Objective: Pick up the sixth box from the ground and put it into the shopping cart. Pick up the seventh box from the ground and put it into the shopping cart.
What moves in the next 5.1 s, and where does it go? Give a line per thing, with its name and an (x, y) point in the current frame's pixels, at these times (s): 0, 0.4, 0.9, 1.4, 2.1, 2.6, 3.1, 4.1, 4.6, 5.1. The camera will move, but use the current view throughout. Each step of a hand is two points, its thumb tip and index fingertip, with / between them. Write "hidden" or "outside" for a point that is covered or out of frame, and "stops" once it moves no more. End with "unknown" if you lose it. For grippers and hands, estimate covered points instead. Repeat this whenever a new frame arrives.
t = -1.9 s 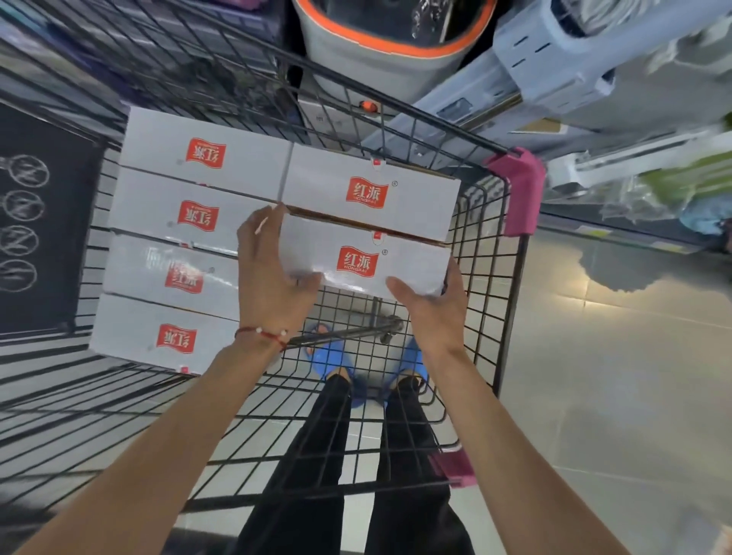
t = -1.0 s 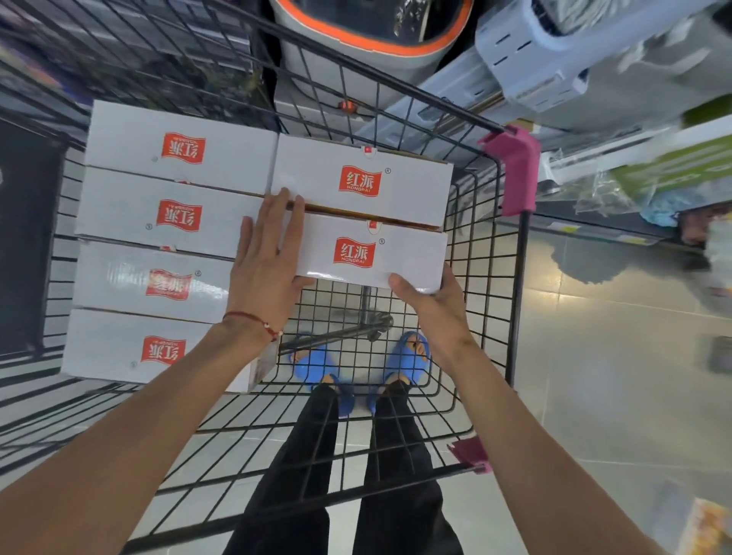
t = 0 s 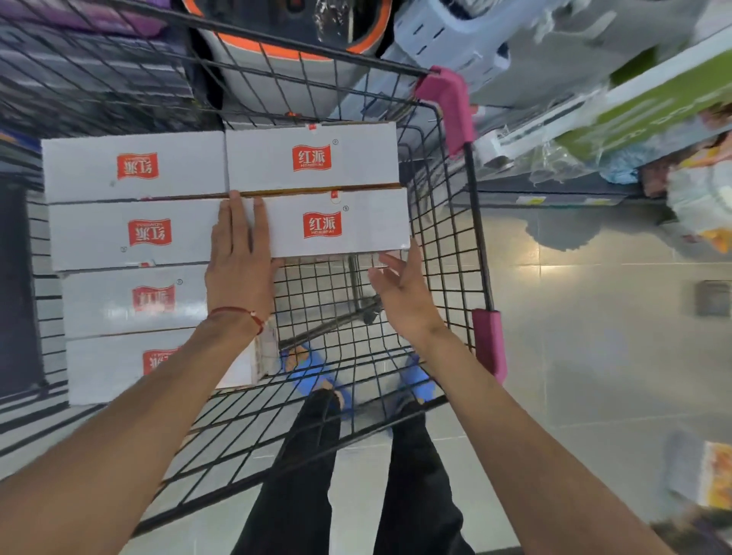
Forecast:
white and yellow snack box with red logo: (703, 471) (703, 471) (703, 471) (703, 471) (703, 471) (703, 471) (703, 471) (701, 471) (708, 474) outside
left hand: (273, 263)/(251, 204) (303, 288)/(282, 232) outside/(707, 504) outside outside outside outside outside/(717, 436) outside/(723, 451) outside
right hand: (373, 270)/(408, 237) (455, 314)/(458, 279) outside outside outside outside outside outside/(718, 505) outside/(728, 507) outside

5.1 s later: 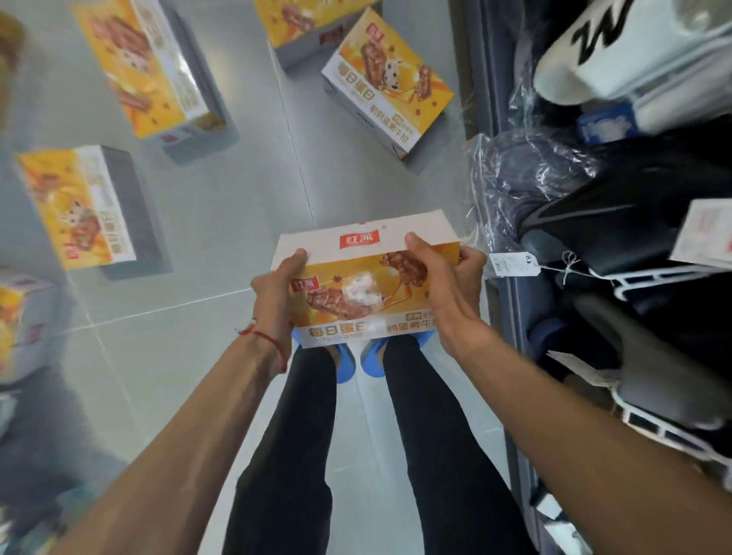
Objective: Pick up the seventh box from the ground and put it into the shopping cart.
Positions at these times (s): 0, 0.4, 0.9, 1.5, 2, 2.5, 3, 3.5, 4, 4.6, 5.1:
white and yellow snack box with red logo: (366, 280) (314, 328) hidden hidden hidden outside outside outside outside outside outside
left hand: (305, 254)/(302, 268) (104, 387)/(151, 279) unknown
right hand: (408, 237)/(442, 247) (420, 368)/(458, 250) unknown

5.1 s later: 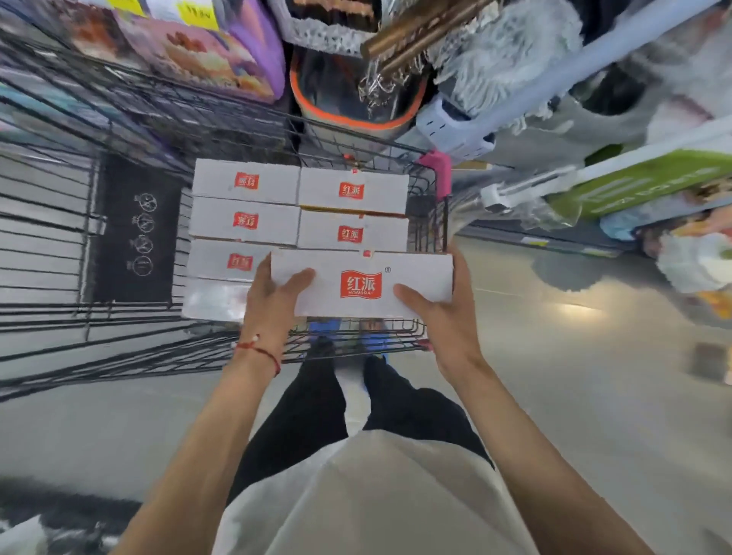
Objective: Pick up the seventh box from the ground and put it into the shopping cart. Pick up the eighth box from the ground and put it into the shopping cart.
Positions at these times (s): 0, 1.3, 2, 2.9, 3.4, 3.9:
white and yellow snack box with red logo: (361, 285) (359, 263) (359, 270) (355, 252) stops
left hand: (312, 268)/(283, 251) (319, 259)/(312, 227) (332, 287)/(326, 234) (384, 337)/(401, 304) (581, 522)/(610, 495) outside
right hand: (393, 289)/(437, 245) (385, 268)/(407, 240) (379, 274)/(390, 266) (455, 350)/(458, 340) outside/(652, 552) outside

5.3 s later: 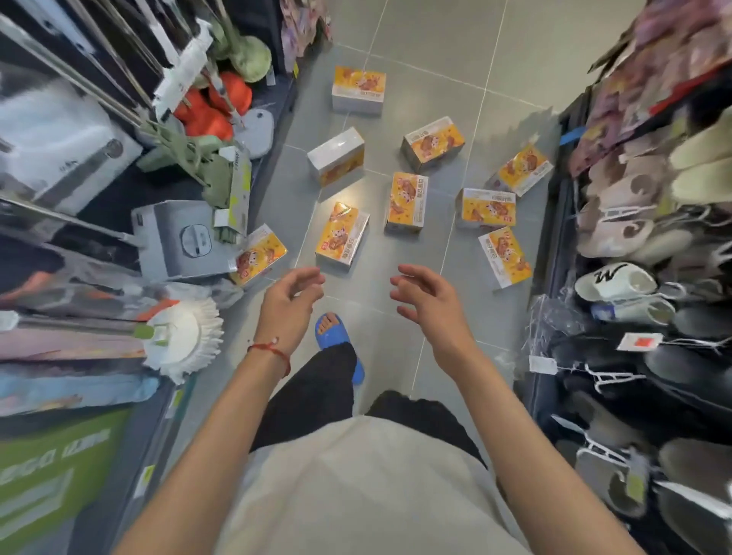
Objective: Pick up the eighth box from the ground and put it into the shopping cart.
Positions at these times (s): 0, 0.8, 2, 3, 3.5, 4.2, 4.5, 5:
white and yellow snack box with red logo: (342, 233) (342, 233) (344, 238) (324, 224) (290, 221) (313, 255) (314, 365) outside
left hand: (318, 292)/(321, 271) (308, 161)/(306, 153) (315, 248)/(328, 255) (282, 230)/(284, 238) (252, 243)/(243, 254) (301, 305)/(275, 321) (320, 444)/(297, 463) outside
right hand: (402, 282)/(398, 270) (364, 123)/(360, 124) (345, 203)/(350, 212) (322, 181)/(338, 190) (295, 175)/(287, 169) (317, 198)/(280, 189) (301, 313)/(258, 302) outside

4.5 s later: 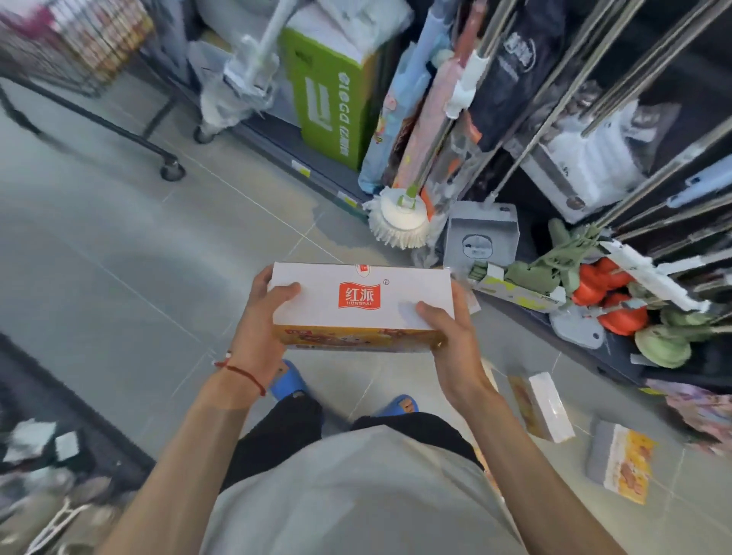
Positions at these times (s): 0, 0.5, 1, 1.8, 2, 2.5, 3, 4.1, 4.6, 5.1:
white and yellow snack box with red logo: (360, 304) (155, 232) (59, 117) outside outside outside outside outside outside (20, 34)
left hand: (300, 288)/(289, 268) (48, 208)/(60, 206) outside outside outside outside outside outside outside outside
right hand: (415, 304)/(431, 274) (197, 209)/(213, 198) (83, 78)/(105, 81) outside outside outside outside outside outside (6, 21)/(48, 32)

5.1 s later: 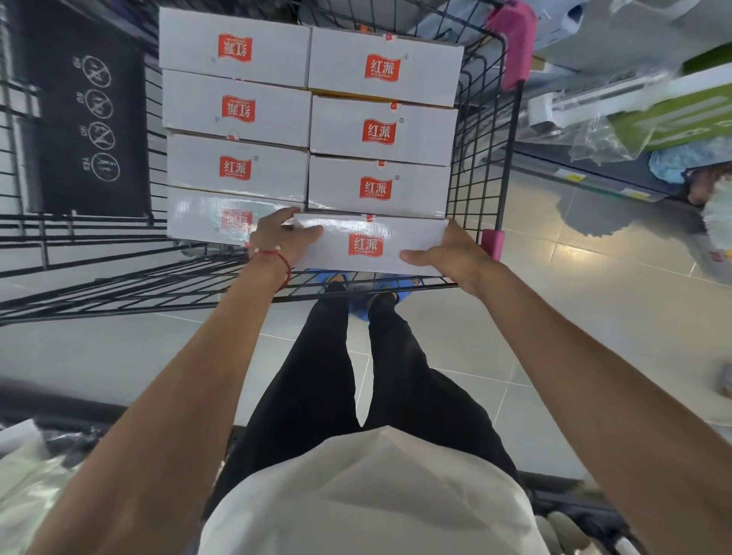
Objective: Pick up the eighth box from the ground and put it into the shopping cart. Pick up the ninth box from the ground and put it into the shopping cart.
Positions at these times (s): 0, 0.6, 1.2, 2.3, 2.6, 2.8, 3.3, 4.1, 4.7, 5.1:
white and yellow snack box with red logo: (366, 244) (369, 244) (368, 243) (373, 215) (373, 215) (373, 215) hidden hidden hidden hidden
left hand: (320, 224)/(300, 209) (308, 235)/(310, 222) (314, 246)/(308, 226) (628, 389)/(651, 393) outside outside outside outside outside outside
right hand: (404, 261)/(420, 231) (401, 259)/(413, 232) (395, 256)/(421, 232) (699, 483)/(711, 471) outside outside outside outside outside outside

